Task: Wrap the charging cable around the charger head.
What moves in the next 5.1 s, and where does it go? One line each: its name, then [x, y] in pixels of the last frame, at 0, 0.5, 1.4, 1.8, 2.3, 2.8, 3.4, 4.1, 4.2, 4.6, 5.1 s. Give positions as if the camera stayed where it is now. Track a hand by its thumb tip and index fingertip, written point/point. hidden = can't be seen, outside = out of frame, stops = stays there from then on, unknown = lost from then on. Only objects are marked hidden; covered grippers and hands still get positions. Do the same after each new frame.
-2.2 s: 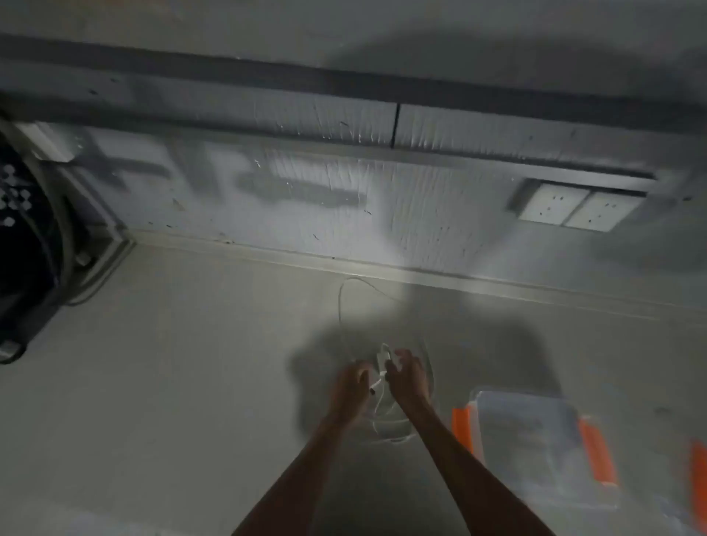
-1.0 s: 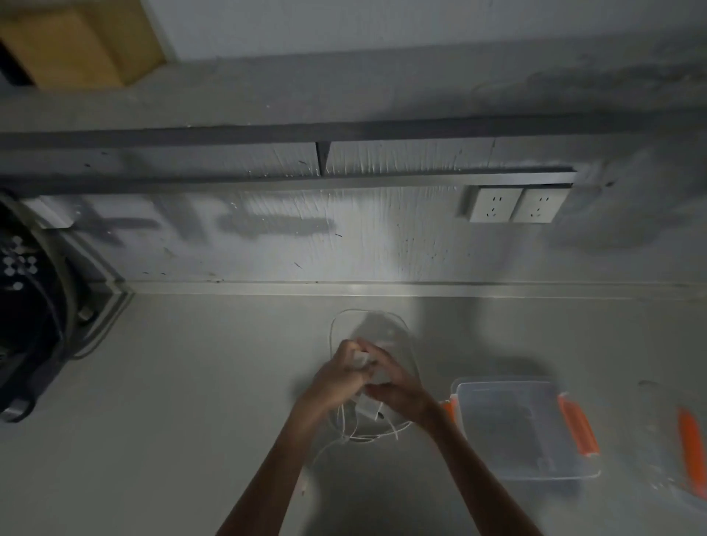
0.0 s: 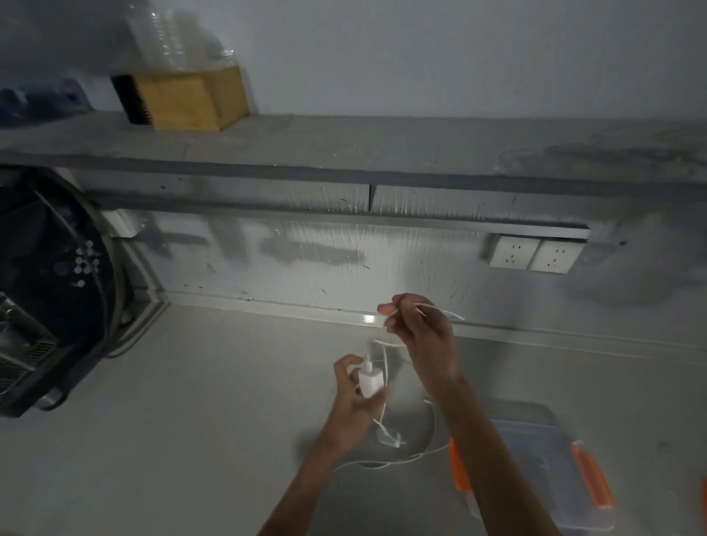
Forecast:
white charger with long cable: [371, 381] [370, 326] [338, 284] [308, 254] [343, 351] [359, 427] [355, 406] [375, 407] [370, 397] [356, 379] [345, 393]
white charger with shorter cable: [389, 439] [393, 403] [362, 424] [364, 451] [360, 446] [379, 432] [385, 429] [373, 437] [372, 433] [392, 404] [394, 423]
left hand: [390, 392]/[364, 360] [387, 333]/[378, 314] [363, 284]/[350, 257] [348, 258]/[335, 233] [359, 357]/[350, 343] [374, 430]/[365, 421] [358, 416]/[355, 405] [388, 414]/[384, 404] [379, 405]/[377, 391] [362, 396]/[368, 381] [355, 413]/[357, 403]
right hand: [404, 302]/[394, 303] [437, 366]/[420, 345] [364, 411]/[368, 422] [366, 437]/[372, 443] [372, 436]/[373, 446] [393, 416]/[379, 432] [399, 427]/[392, 416] [400, 398]/[394, 404] [406, 386]/[396, 397] [419, 357]/[404, 368] [440, 324]/[420, 342]

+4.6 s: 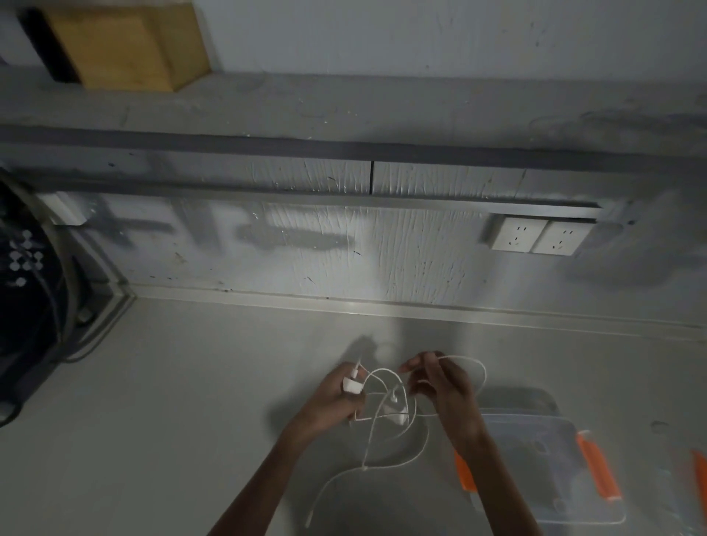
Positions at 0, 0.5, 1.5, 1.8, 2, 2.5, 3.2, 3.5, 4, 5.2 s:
white charger with long cable: [353, 385] [341, 401] [327, 83] [277, 210] [302, 294] [355, 308] [365, 238] [336, 275] [374, 378] [648, 462]
white charger with shorter cable: [395, 411] [399, 435] [367, 452] [359, 463] [359, 463] [363, 446] [383, 432] [383, 450] stops
left hand: [360, 401]/[366, 383] [352, 417]/[354, 406] [432, 26]/outside [332, 218]/[319, 200] [324, 311]/[329, 282] [377, 307]/[377, 309] [390, 246]/[395, 247] [361, 285]/[355, 281] [395, 383]/[382, 378] outside
right hand: [424, 358]/[408, 372] [450, 324]/[428, 345] [327, 415]/[327, 399] [434, 316]/[425, 307] [401, 301]/[404, 308] [429, 230]/[424, 282] [382, 358]/[365, 360] [386, 314]/[382, 301] [408, 378]/[398, 355] outside

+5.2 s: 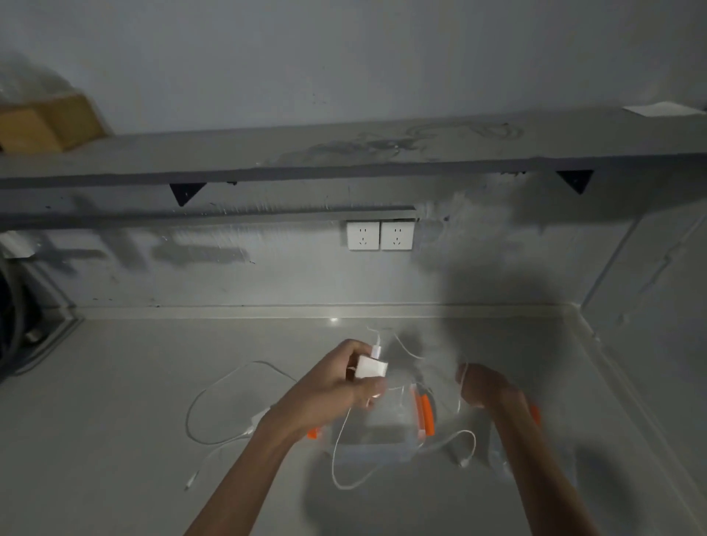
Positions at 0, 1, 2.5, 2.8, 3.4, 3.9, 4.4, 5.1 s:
white charger with long cable: [370, 370] [328, 250] [321, 249] [336, 290] [367, 277] [330, 294] [379, 299] [352, 301]
left hand: [383, 382]/[378, 359] [328, 258]/[329, 259] [321, 257]/[324, 245] [344, 302]/[347, 284] [350, 286]/[364, 269] [338, 304]/[342, 292] [365, 308]/[376, 277] [355, 311]/[364, 299]
right hand: [469, 383]/[464, 370] [334, 339]/[320, 328] [350, 353]/[342, 367] [366, 323]/[362, 317] [366, 308]/[361, 330] [361, 336]/[364, 332] [386, 272]/[381, 287] [371, 315]/[377, 320]

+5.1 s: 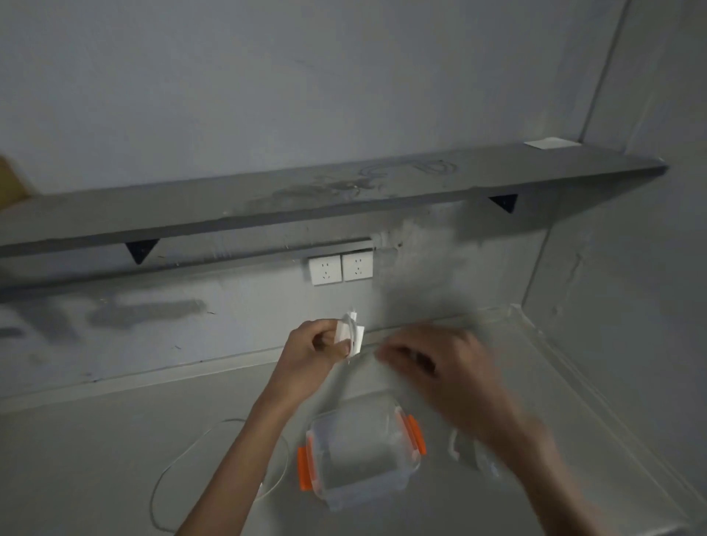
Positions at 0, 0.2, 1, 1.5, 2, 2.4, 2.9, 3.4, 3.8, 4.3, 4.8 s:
white charger with long cable: [350, 337] [385, 363] [301, 292] [397, 370] [306, 279] [349, 339] [387, 370] [385, 385] [383, 373] [328, 341] [359, 391]
left hand: [348, 346]/[356, 333] [381, 374]/[390, 349] [305, 300]/[306, 290] [393, 383]/[405, 353] [304, 293]/[309, 278] [352, 353]/[353, 342] [385, 381]/[396, 349] [385, 391]/[395, 376] [375, 386]/[389, 362] [317, 354]/[327, 341] [358, 408]/[361, 388]
right hand: [381, 347]/[384, 351] [411, 277]/[408, 280] [355, 418]/[332, 387] [407, 287]/[394, 288] [347, 370]/[333, 371] [369, 376]/[360, 366] [383, 329]/[375, 331] [408, 305]/[399, 304] [396, 321]/[389, 330] [360, 421]/[349, 423] [442, 361]/[429, 369]

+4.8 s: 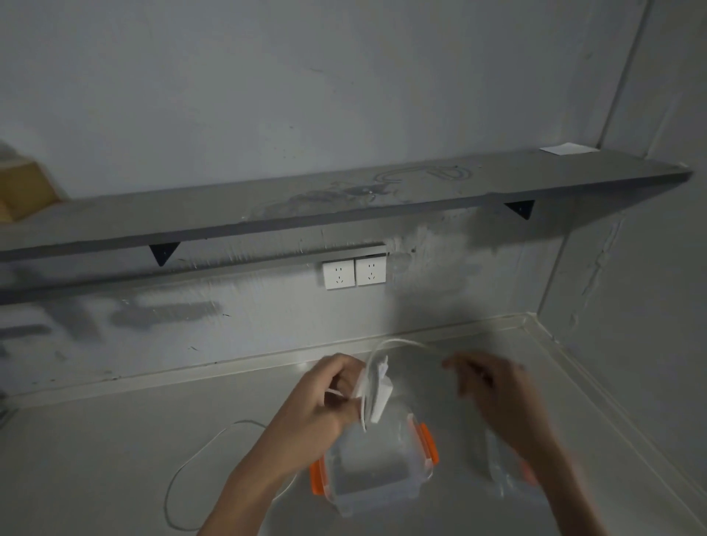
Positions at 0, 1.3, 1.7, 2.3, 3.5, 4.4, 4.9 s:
white charger with long cable: [373, 393] [366, 491] [399, 519] [367, 428] [327, 331] [364, 343] [342, 361]
left hand: [373, 410]/[376, 390] [354, 506]/[368, 475] [384, 535]/[398, 495] [346, 443]/[378, 431] [323, 342]/[332, 335] [355, 354]/[372, 332] [341, 369]/[340, 363]
right hand: [456, 365]/[444, 373] [365, 444]/[343, 432] [412, 364]/[403, 377] [375, 430]/[349, 377] [358, 409]/[341, 405] [371, 329]/[373, 354] [379, 393]/[373, 380]

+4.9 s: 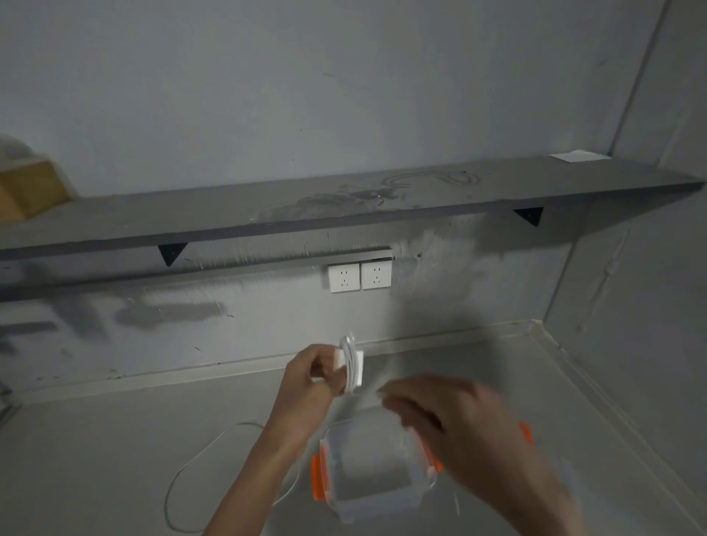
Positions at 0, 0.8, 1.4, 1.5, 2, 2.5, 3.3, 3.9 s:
white charger with long cable: [350, 366] [331, 337] [373, 406] [383, 416] [374, 436] [371, 399] [355, 426] [371, 454]
left hand: [348, 374]/[347, 367] [333, 361]/[340, 332] [359, 418]/[381, 387] [368, 428]/[392, 397] [360, 455]/[376, 416] [370, 394]/[369, 367] [343, 412]/[361, 382] [356, 429]/[372, 395]
right hand: [387, 400]/[381, 386] [364, 407]/[348, 419] [383, 386]/[385, 375] [384, 377]/[384, 367] [386, 416]/[378, 394] [388, 385]/[389, 378] [392, 423]/[392, 415] [378, 426]/[373, 435]

